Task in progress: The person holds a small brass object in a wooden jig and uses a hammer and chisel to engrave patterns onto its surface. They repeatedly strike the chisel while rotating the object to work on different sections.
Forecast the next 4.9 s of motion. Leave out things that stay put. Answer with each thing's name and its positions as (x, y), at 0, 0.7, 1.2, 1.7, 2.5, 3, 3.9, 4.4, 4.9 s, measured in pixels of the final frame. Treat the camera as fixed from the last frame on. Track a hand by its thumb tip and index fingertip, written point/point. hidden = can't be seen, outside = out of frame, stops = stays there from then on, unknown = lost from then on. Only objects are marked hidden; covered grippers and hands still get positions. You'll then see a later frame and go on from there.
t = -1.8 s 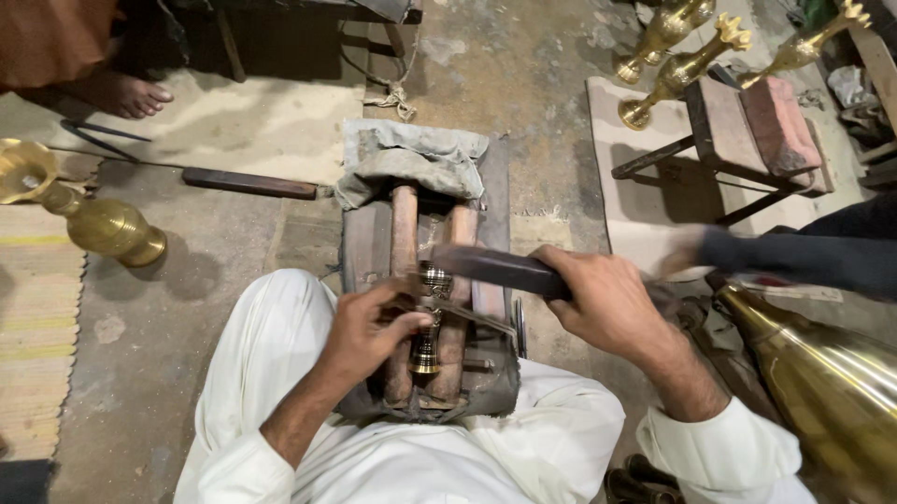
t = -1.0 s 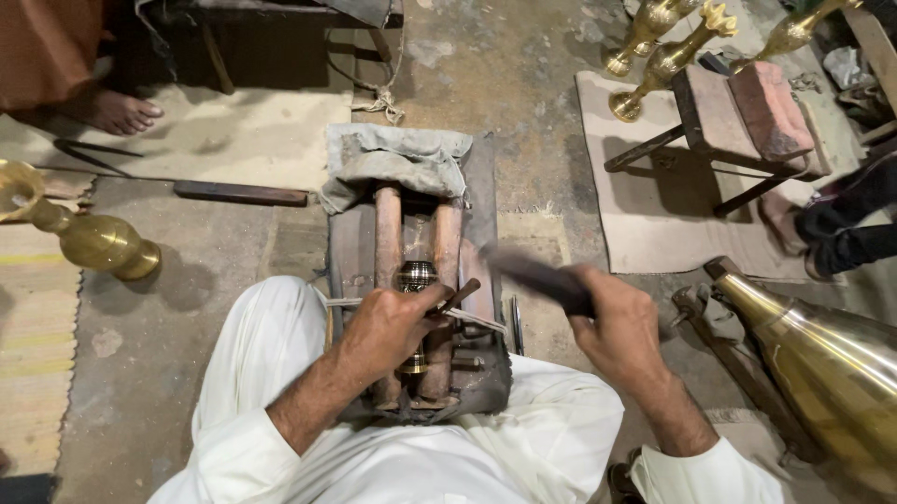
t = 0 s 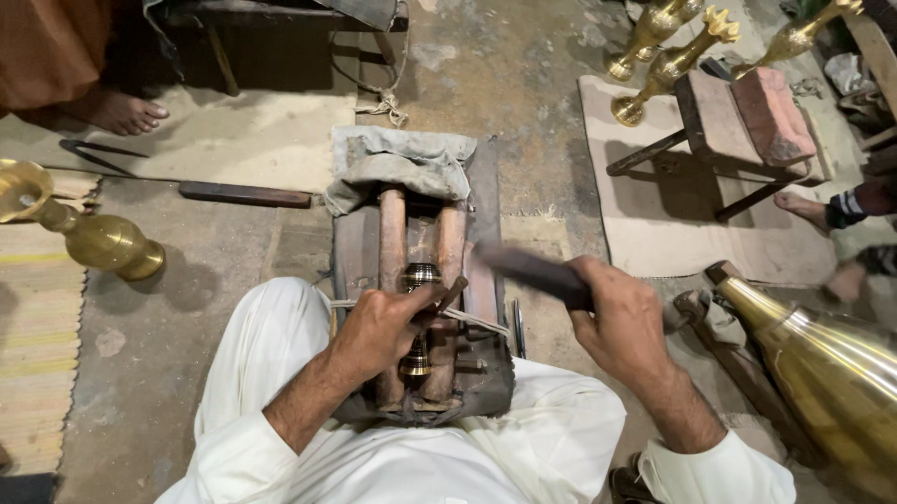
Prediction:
dark wooden mallet stick: (563, 283) (560, 272) (548, 256) (540, 259) (558, 294) (558, 289) (560, 288) (577, 304) (446, 272)
thin metal chisel: (446, 300) (437, 304) (423, 309) (421, 302) (442, 307) (443, 303) (443, 305) (430, 299) (382, 283)
left hand: (428, 319)/(440, 292) (432, 326)/(432, 296) (427, 326)/(423, 299) (429, 325)/(419, 297) (437, 333)/(432, 304) (438, 332)/(439, 298) (434, 331)/(437, 299) (437, 320)/(435, 290) (397, 317)/(393, 290)
right hand: (576, 302)/(572, 268) (570, 294)/(557, 262) (568, 274)/(559, 231) (554, 288)/(544, 248) (571, 311)/(555, 270) (569, 304)/(563, 270) (572, 310)/(567, 273) (576, 318)/(560, 282) (424, 299)/(449, 264)

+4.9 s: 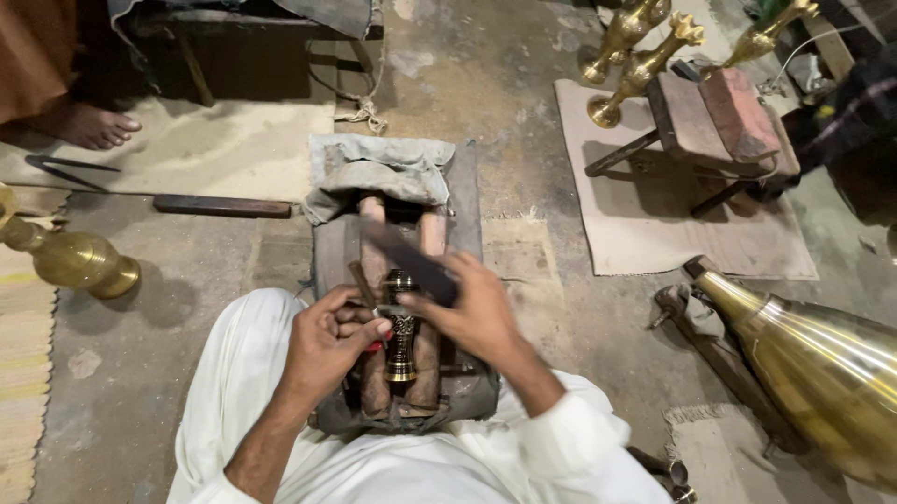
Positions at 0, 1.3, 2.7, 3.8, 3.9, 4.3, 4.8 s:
dark wooden mallet stick: (429, 277) (535, 306) (544, 297) (531, 294) (533, 272) stops
thin metal chisel: (366, 291) (430, 311) (435, 311) (414, 317) stops
left hand: (382, 325)/(377, 298) (423, 336)/(421, 306) (430, 338)/(428, 308) (414, 338)/(409, 304) stops
right hand: (408, 305)/(432, 269) (538, 316)/(533, 280) (554, 310)/(547, 287) (531, 305)/(527, 283) (528, 290)/(527, 267) (538, 280)/(524, 252) (541, 280)/(527, 250)

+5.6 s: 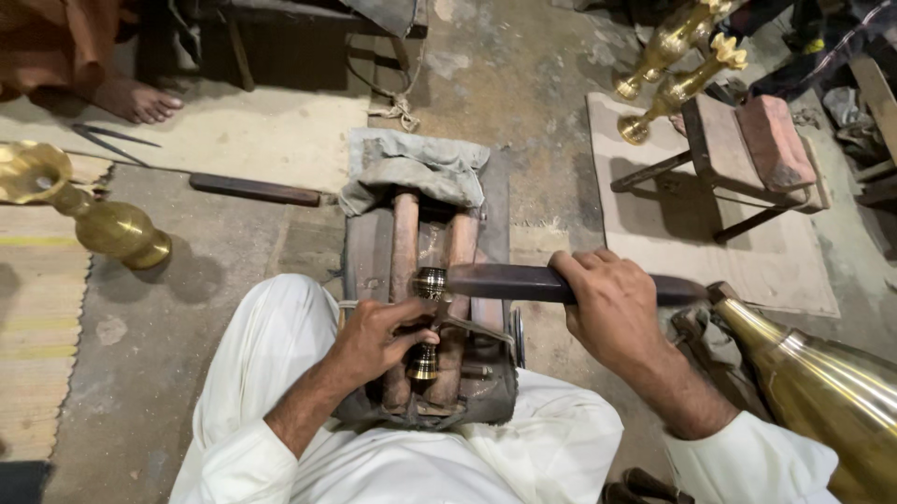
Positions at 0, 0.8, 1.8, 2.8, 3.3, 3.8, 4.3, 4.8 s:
dark wooden mallet stick: (572, 286) (554, 305) (563, 281) (545, 293) (563, 290) (572, 297) (571, 286) (572, 261)
thin metal chisel: (439, 314) (450, 311) (442, 309) (435, 305) (452, 301) (451, 309) (442, 308) (434, 309)
left hand: (435, 341)/(433, 309) (447, 344)/(444, 308) (442, 341)/(436, 302) (440, 326)/(434, 291) (445, 327)/(444, 295) (446, 331)/(447, 298) (441, 330)/(444, 292) (437, 332)/(433, 304)
right hand: (573, 292)/(562, 270) (550, 323)/(546, 296) (564, 296)/(563, 267) (545, 312)/(548, 286) (560, 307)/(561, 275) (573, 307)/(568, 277) (575, 300)/(566, 265) (576, 284)/(571, 245)

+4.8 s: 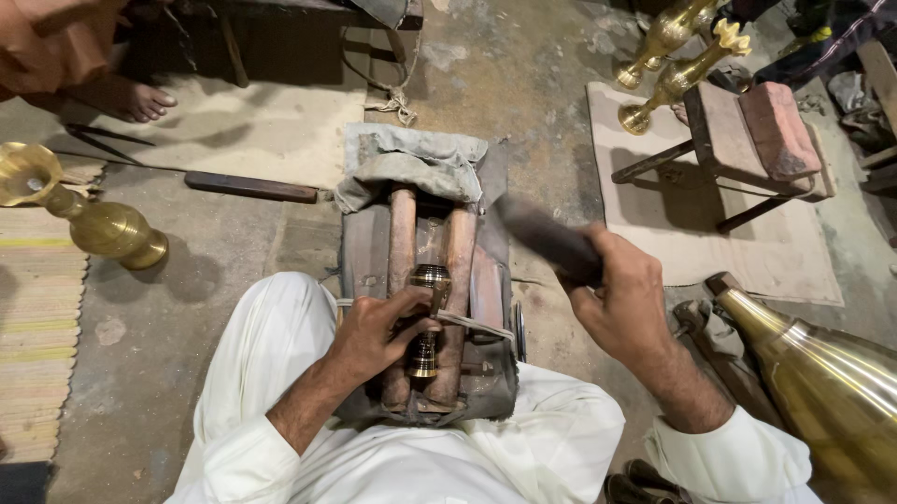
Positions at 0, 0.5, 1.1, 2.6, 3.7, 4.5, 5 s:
dark wooden mallet stick: (572, 255) (560, 259) (571, 258) (536, 311) (562, 279) (558, 266) (549, 291)
thin metal chisel: (433, 305) (430, 305) (419, 300) (451, 306) (447, 300) (433, 307) (455, 305)
right hand: (576, 278)/(571, 239) (563, 269)/(552, 243) (558, 259)/(543, 248) (524, 336)/(531, 308) (565, 295)/(560, 262) (560, 279)/(549, 249) (554, 312)/(547, 280)

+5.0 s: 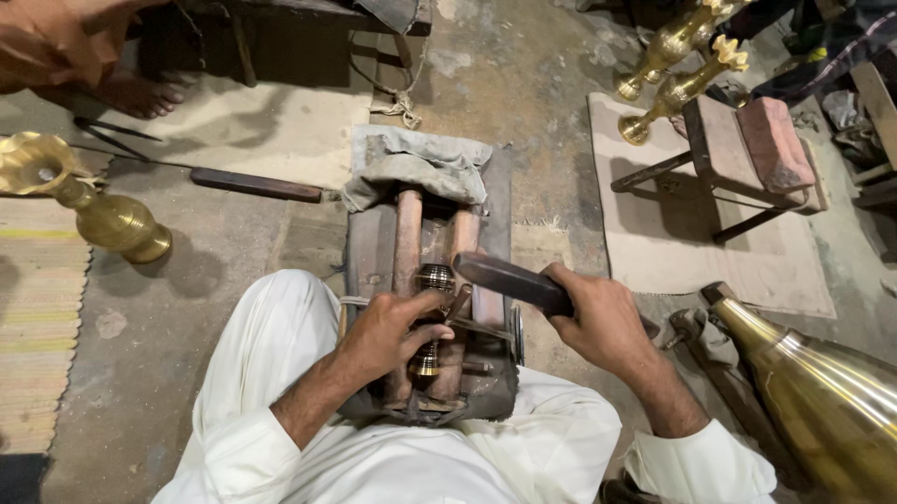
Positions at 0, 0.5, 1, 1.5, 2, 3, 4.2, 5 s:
dark wooden mallet stick: (549, 294) (573, 301) (568, 280) (580, 301) (576, 279) (550, 256) (570, 267) (560, 255)
thin metal chisel: (457, 305) (457, 302) (457, 303) (458, 306) (454, 301) (428, 308) (430, 306) (440, 305)
left hand: (452, 335)/(448, 301) (448, 333)/(444, 300) (447, 330)/(449, 298) (448, 333)/(443, 306) (444, 331)/(448, 293) (429, 329)/(423, 298) (432, 334)/(427, 304) (441, 329)/(436, 297)
right hand: (554, 315)/(547, 284) (576, 312)/(567, 274) (576, 307)/(573, 274) (578, 309)/(571, 276) (576, 303)/(575, 271) (544, 269)/(545, 233) (561, 270)/(547, 253) (563, 275)/(549, 240)

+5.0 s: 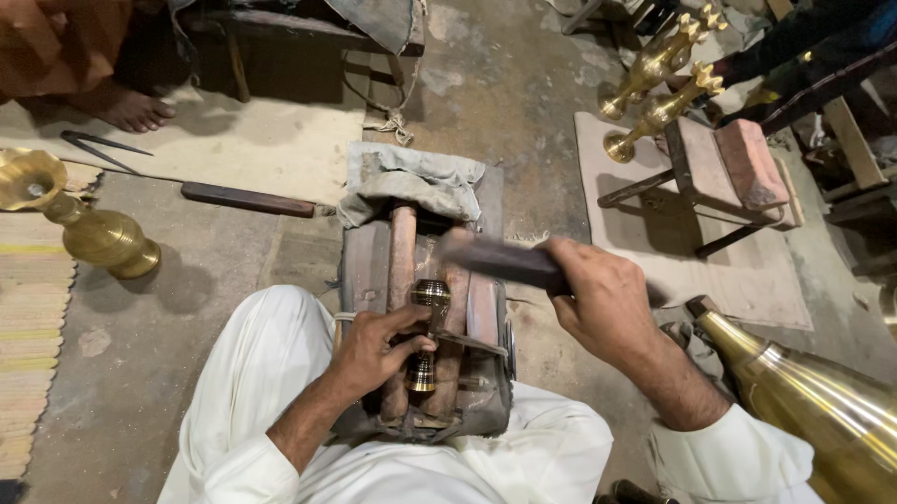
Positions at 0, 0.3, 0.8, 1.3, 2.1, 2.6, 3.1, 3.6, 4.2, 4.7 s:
dark wooden mallet stick: (552, 272) (548, 291) (499, 295) (506, 325) (561, 301) (557, 302) (560, 296) (560, 287) (449, 284) (509, 304)
thin metal chisel: (433, 321) (405, 312) (388, 307) (443, 315) (442, 312) (435, 314) (426, 315) (418, 314) (367, 306) (447, 314)
left hand: (434, 345)/(429, 313) (410, 335)/(409, 311) (400, 342)/(397, 310) (438, 340)/(440, 305) (433, 333)/(440, 304) (429, 336)/(433, 304) (427, 338)/(425, 308) (422, 334)/(420, 313) (383, 338)/(377, 309) (445, 341)/(445, 306)
right hand: (555, 291)/(541, 257) (551, 313)/(551, 282) (473, 307)/(478, 291) (493, 355)/(500, 332) (563, 321)/(560, 289) (559, 316)/(550, 285) (553, 301)/(543, 274) (547, 302)/(541, 270) (423, 311)/(437, 284) (489, 321)/(487, 300)

